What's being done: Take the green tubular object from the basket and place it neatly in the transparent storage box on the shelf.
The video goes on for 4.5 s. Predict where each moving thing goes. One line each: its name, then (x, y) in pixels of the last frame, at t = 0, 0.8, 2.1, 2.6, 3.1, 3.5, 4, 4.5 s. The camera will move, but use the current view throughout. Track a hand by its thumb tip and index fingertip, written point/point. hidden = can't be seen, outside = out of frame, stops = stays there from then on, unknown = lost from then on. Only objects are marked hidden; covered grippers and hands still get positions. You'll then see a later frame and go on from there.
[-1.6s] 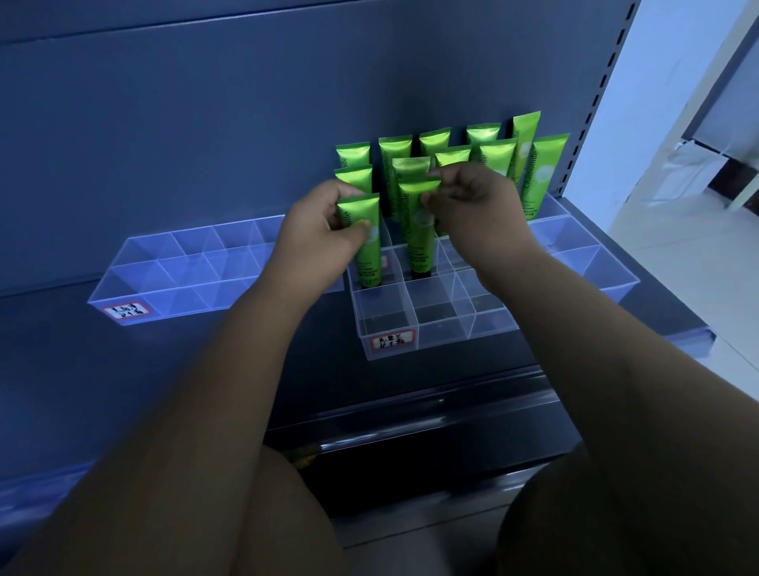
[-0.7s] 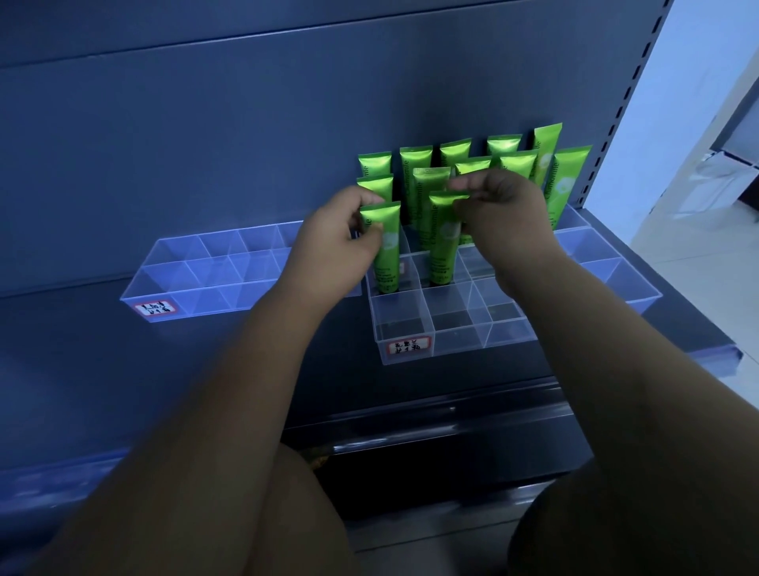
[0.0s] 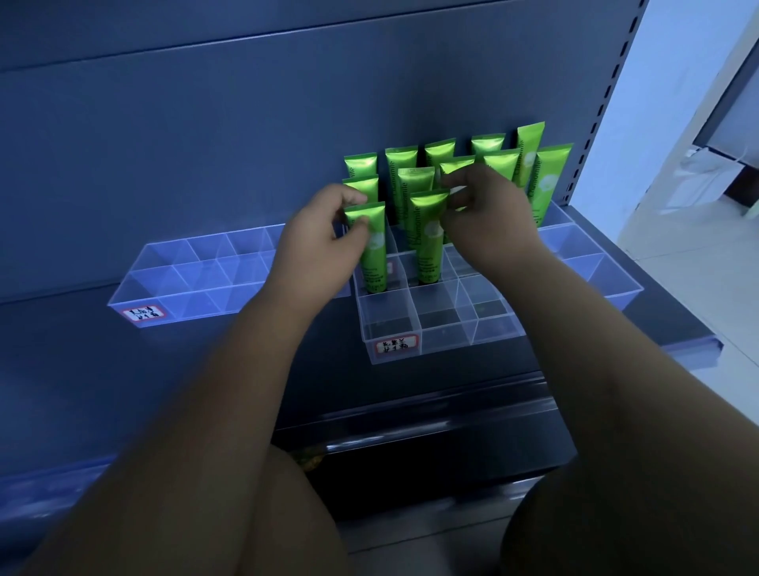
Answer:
green tube with black cap: (370, 246) (363, 228) stops
green tube with black cap: (428, 236) (429, 264) stops
left hand: (360, 217)/(364, 204) outside unknown
right hand: (453, 218)/(441, 185) outside/(44, 343) outside unknown

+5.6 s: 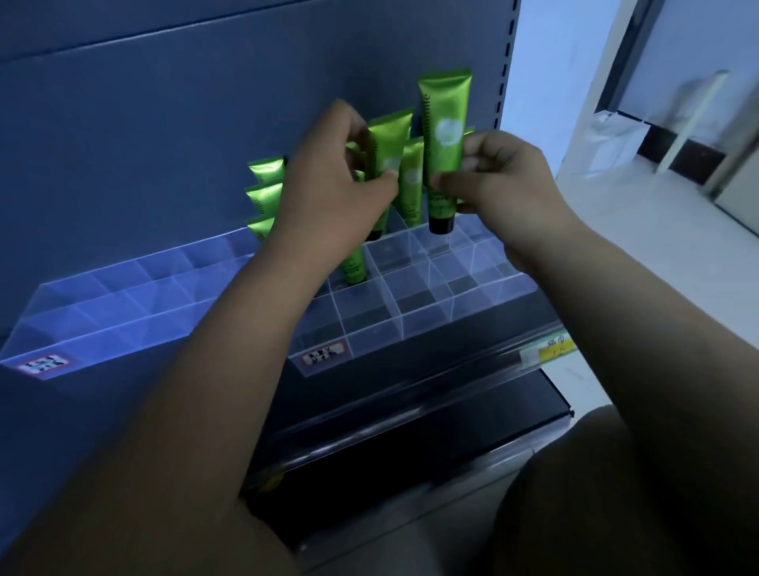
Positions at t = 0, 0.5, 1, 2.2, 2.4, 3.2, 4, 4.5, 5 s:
green tube with black cap: (355, 264) (355, 264) (355, 264) (355, 264) (355, 264) (355, 264) (326, 262) (329, 248) (332, 247)
green tube with black cap: (385, 170) (388, 189) (391, 214) (388, 224) (388, 223) (353, 215) (353, 215) hidden hidden
green tube with black cap: (445, 148) (444, 153) (441, 171) (436, 209) (437, 208) (410, 201) stops
left hand: (392, 170)/(368, 155) (400, 171)/(383, 150) (403, 195)/(392, 170) (380, 202)/(384, 180) (376, 202)/(384, 179) (325, 157)/(335, 144) (290, 196)/(313, 191) (301, 205)/(315, 203) (307, 205)/(323, 196)
right hand: (432, 179)/(446, 171) (438, 184)/(445, 169) (440, 203)/(444, 180) (435, 207)/(457, 204) (436, 206)/(458, 198) (445, 157)/(439, 142) (320, 216)/(319, 210) (347, 214)/(341, 205) (345, 202)/(337, 180)

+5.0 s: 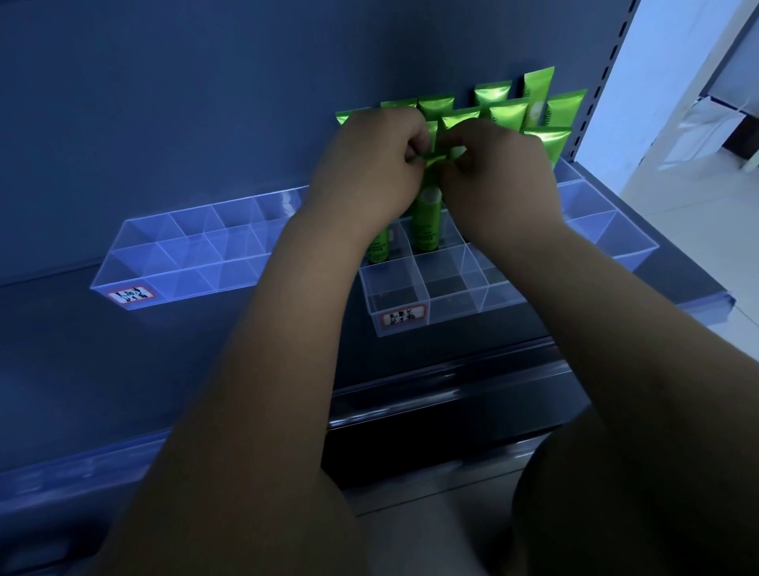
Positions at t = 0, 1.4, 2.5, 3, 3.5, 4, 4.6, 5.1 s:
green tube with black cap: (427, 207) (417, 182) stops
left hand: (407, 160)/(424, 152) (351, 171)/(318, 127) outside outside outside outside outside outside
right hand: (452, 159)/(441, 135) (430, 147)/(430, 156) outside outside outside outside outside outside

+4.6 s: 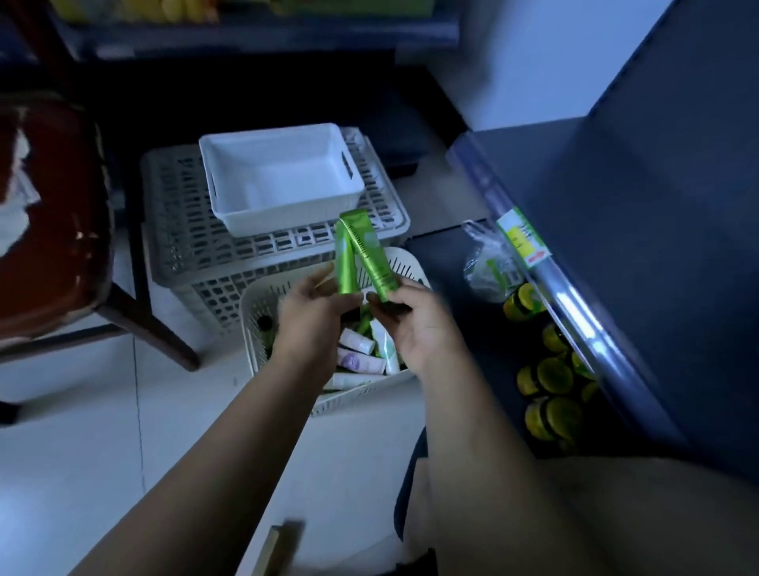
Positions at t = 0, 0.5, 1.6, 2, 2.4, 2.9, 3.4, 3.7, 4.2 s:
green tube with black cap: (346, 264) (531, 228) hidden hidden hidden hidden hidden hidden hidden
green tube with black cap: (371, 255) (576, 231) hidden hidden hidden hidden hidden hidden hidden
left hand: (363, 303)/(343, 273) (529, 256)/(510, 227) unknown
right hand: (385, 301)/(374, 279) (528, 282)/(531, 251) unknown

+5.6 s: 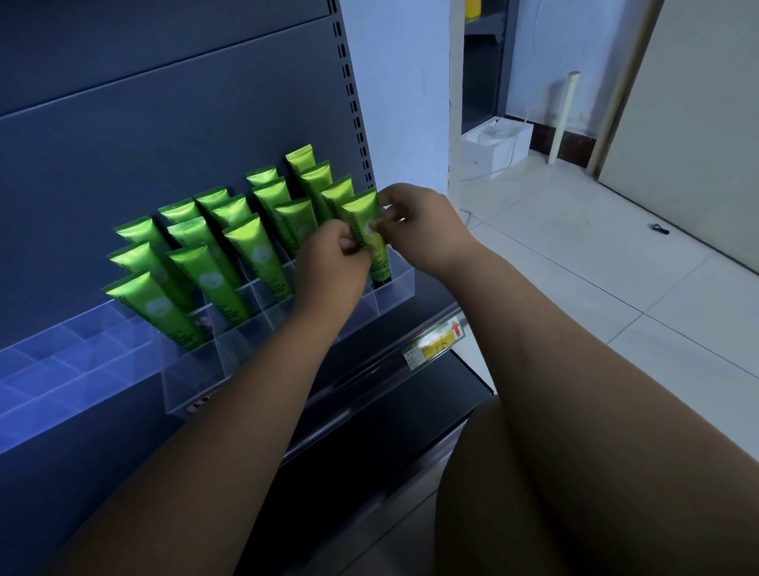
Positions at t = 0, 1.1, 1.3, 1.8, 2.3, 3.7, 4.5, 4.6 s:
green tube with black cap: (369, 235) (345, 247) stops
left hand: (370, 248)/(359, 248) (292, 275)/(269, 266) (169, 343)/(133, 321) unknown
right hand: (379, 224)/(383, 217) (334, 224)/(350, 203) (198, 280)/(226, 232) unknown

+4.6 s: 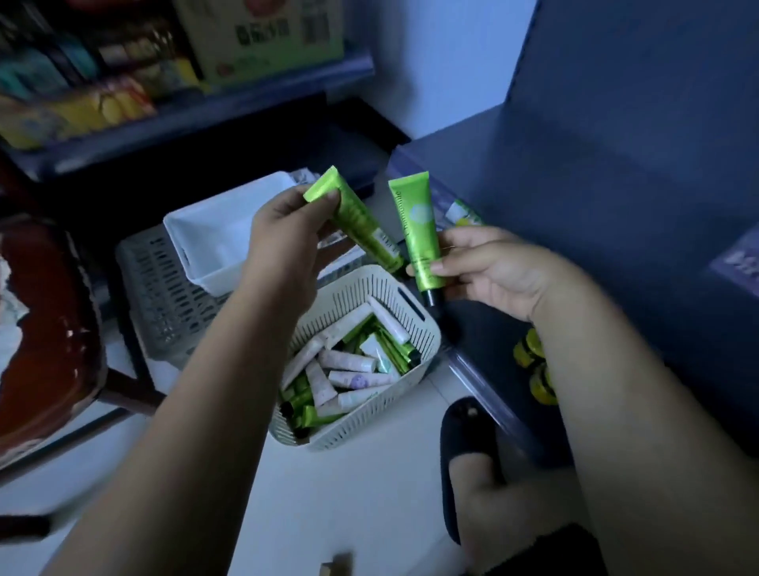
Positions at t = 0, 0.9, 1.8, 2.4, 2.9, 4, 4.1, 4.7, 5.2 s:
green tube with black cap: (357, 220) hidden hidden outside outside outside outside outside outside
green tube with black cap: (419, 235) hidden hidden hidden outside outside outside hidden hidden

